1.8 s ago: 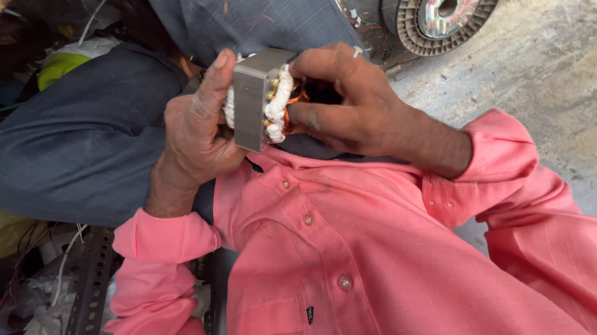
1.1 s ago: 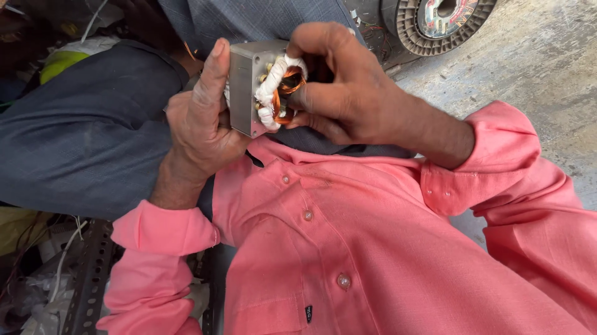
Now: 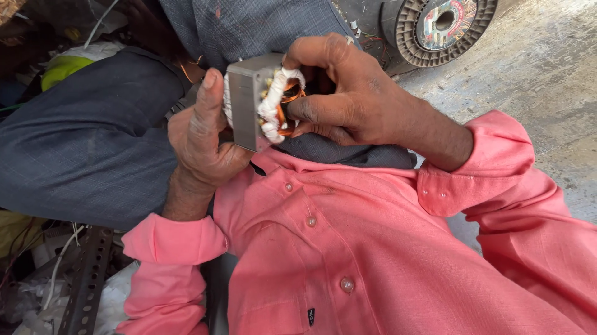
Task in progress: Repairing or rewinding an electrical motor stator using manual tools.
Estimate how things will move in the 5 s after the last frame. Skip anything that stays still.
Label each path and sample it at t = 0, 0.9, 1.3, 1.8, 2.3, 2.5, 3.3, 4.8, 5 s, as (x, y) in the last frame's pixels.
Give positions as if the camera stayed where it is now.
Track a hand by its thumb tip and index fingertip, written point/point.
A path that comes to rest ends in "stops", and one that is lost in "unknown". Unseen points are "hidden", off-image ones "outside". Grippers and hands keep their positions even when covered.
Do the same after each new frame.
grey motor stator with copper windings: (262, 101) (256, 87) (254, 85) (252, 89) (253, 84) (248, 83) (252, 88) (252, 82) (254, 87)
left hand: (280, 137)/(212, 74) (278, 116)/(189, 50) (276, 122)/(188, 47) (267, 122)/(188, 54) (270, 120)/(197, 47) (269, 121)/(197, 45) (268, 126)/(173, 41) (275, 127)/(171, 51) (275, 124)/(184, 43)
right hand: (297, 139)/(293, 112) (339, 95)/(351, 71) (288, 131)/(284, 94) (307, 118)/(311, 82) (290, 107)/(277, 73) (285, 98)/(273, 70) (275, 100)/(276, 73) (276, 88)/(284, 68) (273, 69)/(297, 50)

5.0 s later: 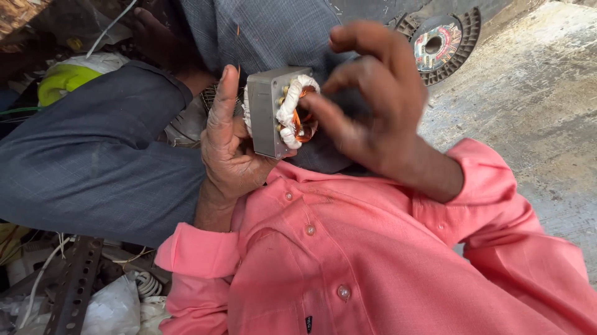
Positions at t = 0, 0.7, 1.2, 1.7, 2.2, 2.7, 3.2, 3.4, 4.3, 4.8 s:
grey motor stator with copper windings: (281, 112) (284, 110) (286, 112) (289, 111) (287, 111) (291, 111) (290, 112) (289, 108) (293, 106) (291, 113)
left hand: (296, 146)/(220, 69) (299, 142)/(242, 68) (294, 140)/(232, 69) (290, 132)/(244, 77) (289, 132)/(250, 78) (292, 130)/(259, 78) (283, 128)/(249, 70) (289, 126)/(252, 71) (283, 127)/(262, 70) (288, 137)/(254, 64)
right hand: (303, 97)/(329, 82) (311, 137)/(309, 106) (320, 136)/(315, 110) (316, 133)/(322, 107) (310, 150)/(318, 116) (317, 146)/(321, 119) (316, 151)/(322, 122) (315, 147)/(323, 118) (311, 145)/(324, 114) (312, 150)/(321, 120)

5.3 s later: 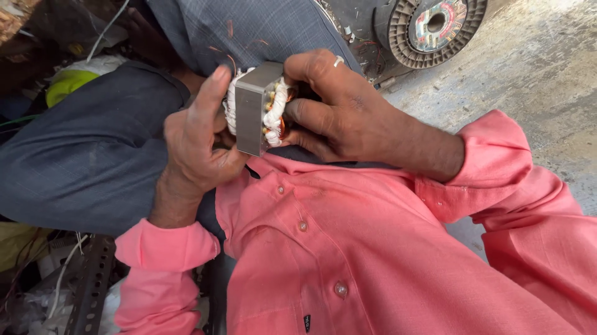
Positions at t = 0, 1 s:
left hand: (263, 123)/(213, 59) (250, 149)/(195, 71)
right hand: (284, 145)/(289, 108) (284, 149)/(282, 122)

